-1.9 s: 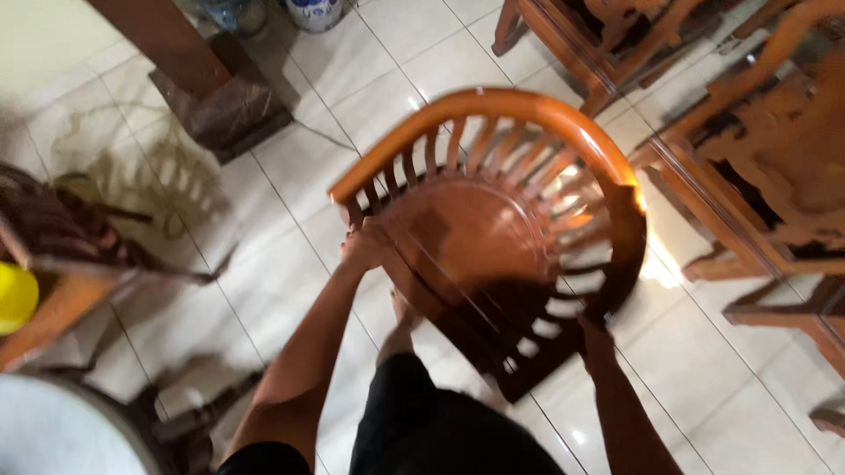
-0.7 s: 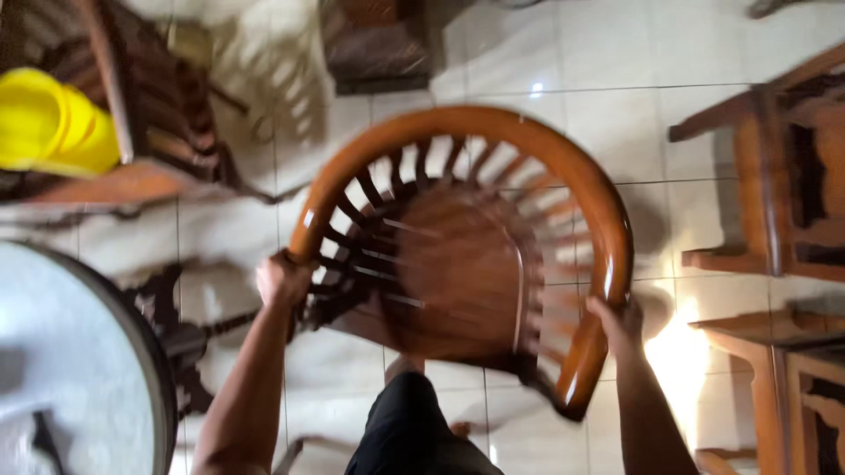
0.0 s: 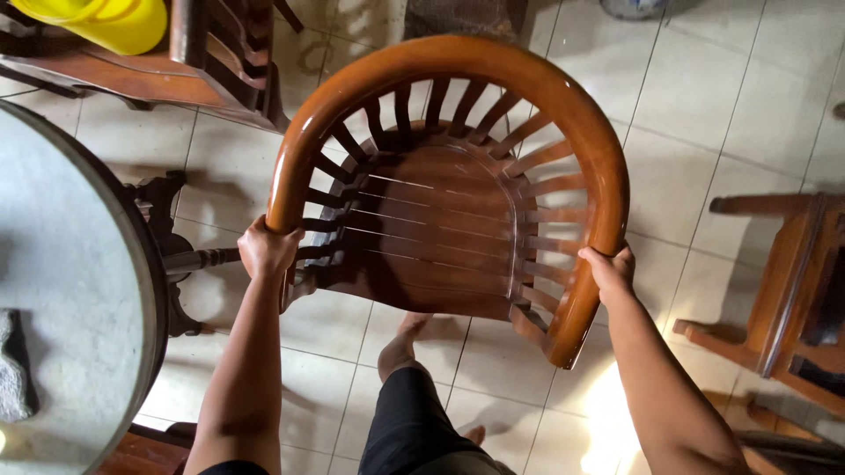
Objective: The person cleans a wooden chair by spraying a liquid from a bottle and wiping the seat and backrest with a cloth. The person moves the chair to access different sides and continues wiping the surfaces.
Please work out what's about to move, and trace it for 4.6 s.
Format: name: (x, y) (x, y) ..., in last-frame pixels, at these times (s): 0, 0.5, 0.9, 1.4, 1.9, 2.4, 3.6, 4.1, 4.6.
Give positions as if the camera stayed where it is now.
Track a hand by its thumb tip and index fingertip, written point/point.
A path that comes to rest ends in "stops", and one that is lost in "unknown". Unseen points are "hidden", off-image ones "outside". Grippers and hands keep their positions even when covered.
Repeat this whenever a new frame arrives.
round-backed wooden armchair: (442, 205) (432, 251) (404, 346) (404, 443) outside outside outside outside outside
left hand: (301, 230)/(279, 222) (297, 269)/(275, 259) (263, 383)/(239, 369) outside/(224, 474) outside outside outside outside outside
right hand: (582, 253)/(600, 240) (581, 266)/(595, 257) (578, 314)/(587, 309) (588, 428)/(596, 415) outside outside outside outside outside

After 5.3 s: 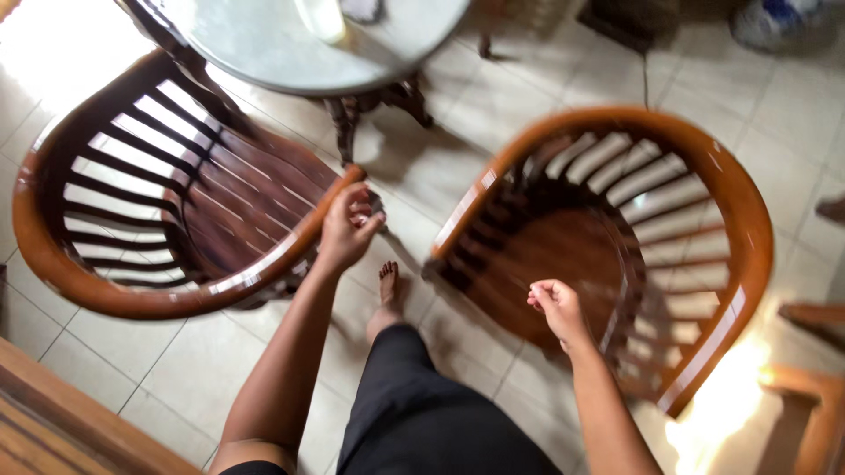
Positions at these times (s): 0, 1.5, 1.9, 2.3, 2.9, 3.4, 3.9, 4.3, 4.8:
white spray bottle with red nozzle: (321, 18) (302, 93) (391, 362) outside outside outside (497, 434) (490, 379) (506, 370)
gray cleaning cloth: (363, 9) (538, 237) (628, 434) outside outside outside (622, 356) (537, 337) (551, 324)
left hand: (383, 216)/(367, 185) (324, 72)/(303, 36) (402, 339)/(408, 315) (467, 462)/(459, 445) outside outside/(559, 474) (514, 410)/(507, 407) (510, 360)/(505, 353) (527, 347)/(523, 343)
right hand: (536, 288)/(531, 287) (574, 261)/(565, 246) (635, 413)/(627, 387) outside/(614, 466) outside outside (601, 350)/(616, 341) (514, 357)/(515, 335) (529, 336)/(529, 317)

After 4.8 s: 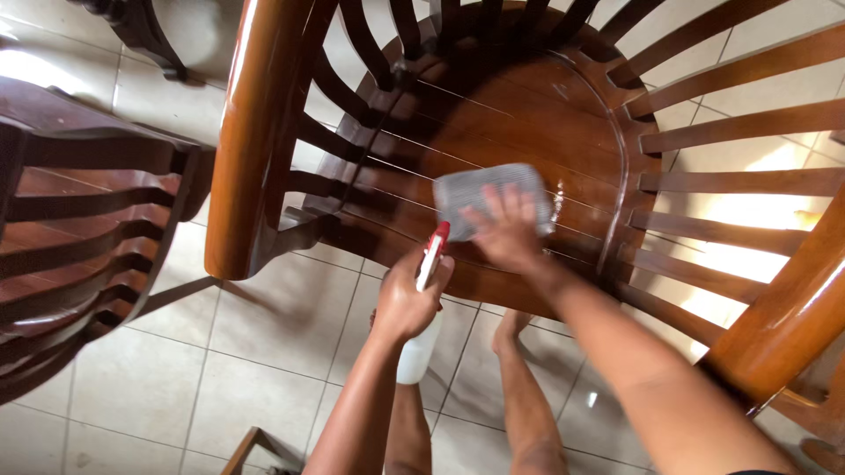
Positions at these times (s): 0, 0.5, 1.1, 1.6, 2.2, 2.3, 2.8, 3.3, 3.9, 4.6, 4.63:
white spray bottle with red nozzle: (420, 314) (490, 289) (439, 304) (379, 250) (418, 228) (421, 234) (383, 234) (363, 253) (334, 297) (344, 298) (345, 298)
gray cleaning cloth: (492, 202) (521, 234) (567, 231) (422, 143) (585, 181) (586, 186) (414, 96) (548, 95) (422, 114) (564, 126) (579, 141)
left hand: (450, 260)/(446, 251) (514, 232)/(505, 228) (464, 258)/(454, 262) (396, 227)/(389, 213) (427, 185)/(426, 180) (427, 182)/(424, 204) (388, 202)/(387, 198) (364, 221)/(366, 218) (336, 265)/(335, 255) (348, 261)/(348, 252) (350, 260)/(350, 253)
right hand: (473, 231)/(467, 202) (493, 259)/(497, 230) (548, 219)/(587, 205) (396, 137)/(394, 93) (562, 176)/(605, 153) (563, 178)/(616, 163) (373, 98)/(403, 46) (506, 107)/(545, 63) (385, 138)/(397, 102) (532, 134)/(565, 96) (542, 143)/(577, 108)

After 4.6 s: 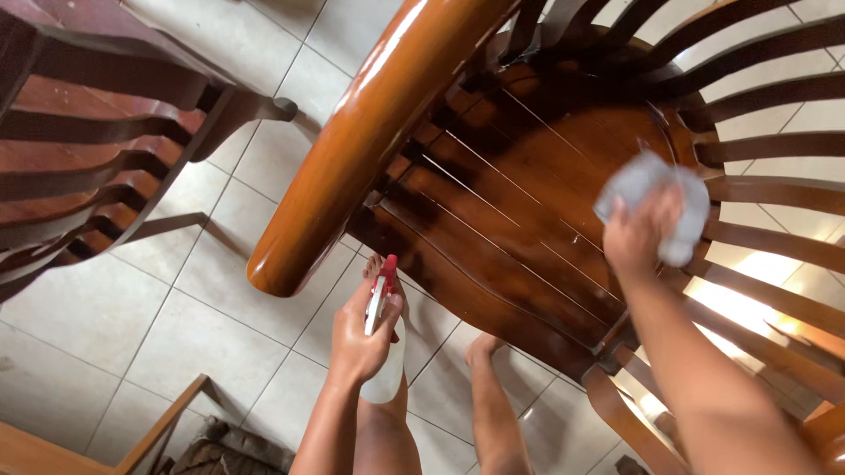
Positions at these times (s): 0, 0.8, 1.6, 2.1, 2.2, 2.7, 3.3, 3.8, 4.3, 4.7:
white spray bottle with red nozzle: (383, 336) (520, 314) (595, 304) (581, 301) (565, 300) (411, 295) (336, 346) (316, 328) (353, 354) (401, 351)
gray cleaning cloth: (652, 207) (569, 264) (662, 130) (647, 277) (667, 248) (437, 136) (494, 253) (319, 157) (516, 197) (489, 267)
left hand: (399, 295)/(395, 281) (559, 290)/(541, 278) (628, 279)/(606, 280) (615, 278)/(597, 272) (598, 278)/(584, 273) (442, 279)/(438, 263) (336, 296)/(337, 299) (328, 299)/(317, 288) (375, 330)/(365, 316) (425, 332)/(417, 318)
right hand: (611, 196)/(661, 172) (526, 275)/(561, 244) (613, 138)/(660, 104) (635, 239)/(675, 269) (658, 202)/(691, 244) (381, 176)/(409, 124) (466, 302)/(466, 258) (312, 188)/(290, 145) (479, 187)/(522, 164) (458, 295)/(479, 258)

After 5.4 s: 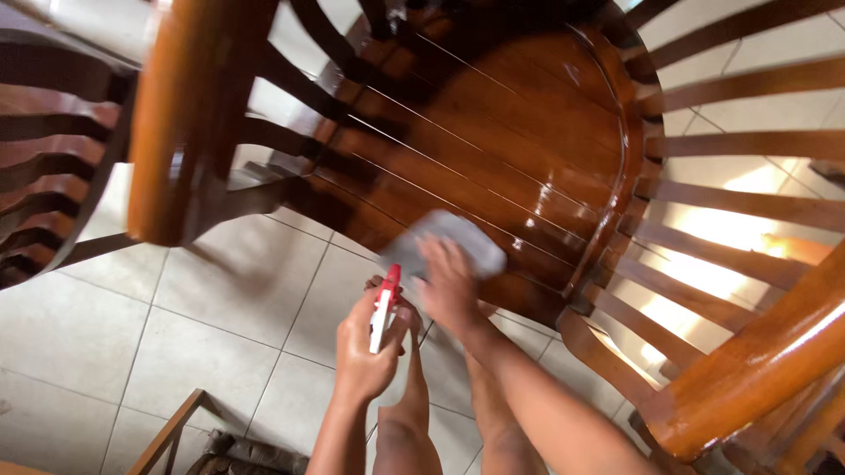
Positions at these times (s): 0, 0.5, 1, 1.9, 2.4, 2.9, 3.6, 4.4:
white spray bottle with red nozzle: (385, 336) (367, 326) (375, 318) (481, 275) (385, 200) (399, 201) (454, 267) (323, 173)
gray cleaning cloth: (444, 253) (390, 187) (570, 87) (524, 271) (462, 78) (563, 177) (496, 220) (354, 106)
left hand: (406, 310)/(402, 298) (388, 297)/(380, 280) (400, 303)/(391, 279) (512, 256)/(494, 264) (430, 198)/(423, 178) (440, 202)/(430, 188) (501, 264)/(496, 256) (361, 165)/(356, 139)
right hand: (416, 282)/(422, 238) (366, 232)/(360, 182) (531, 85)/(578, 47) (500, 249)/(551, 251) (422, 94)/(451, 46) (535, 166)/(585, 164) (456, 225)/(499, 202) (309, 133)/(330, 85)

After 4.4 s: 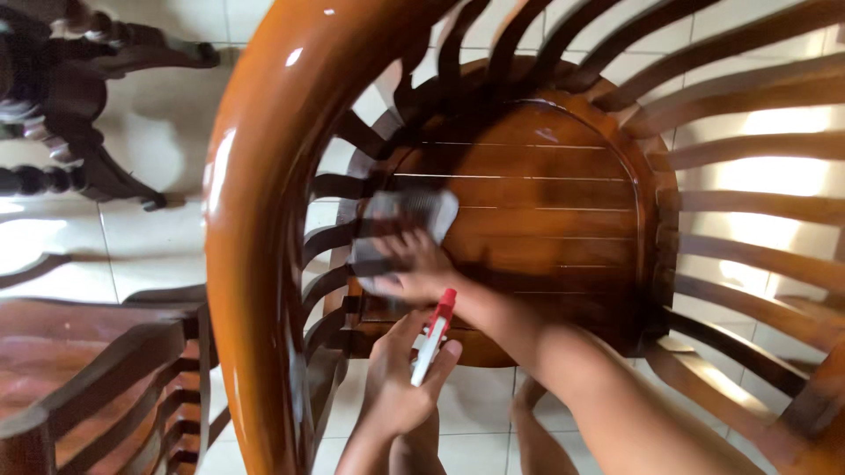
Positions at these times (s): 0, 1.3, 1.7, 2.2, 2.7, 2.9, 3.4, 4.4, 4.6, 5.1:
white spray bottle with red nozzle: (425, 363) (433, 398) (412, 397) (405, 391) (446, 414) (478, 419) (530, 425) outside outside outside
gray cleaning cloth: (403, 240) (514, 291) (420, 278) (515, 126) (510, 329) (465, 307) (577, 330) (517, 401) (783, 421) outside
left hand: (456, 346)/(439, 315) (429, 356)/(424, 348) (426, 365)/(407, 348) (424, 371)/(408, 346) (466, 384)/(460, 366) (506, 395)/(497, 378) (552, 402)/(542, 385) (503, 474)/(490, 433) outside/(519, 425) outside
right hand: (373, 280)/(376, 230) (491, 331)/(499, 280) (427, 338)/(397, 301) (474, 151)/(501, 103) (469, 360)/(482, 318) (447, 352)/(439, 312) (540, 333)/(585, 309) (546, 413)/(530, 373) outside/(797, 376) outside

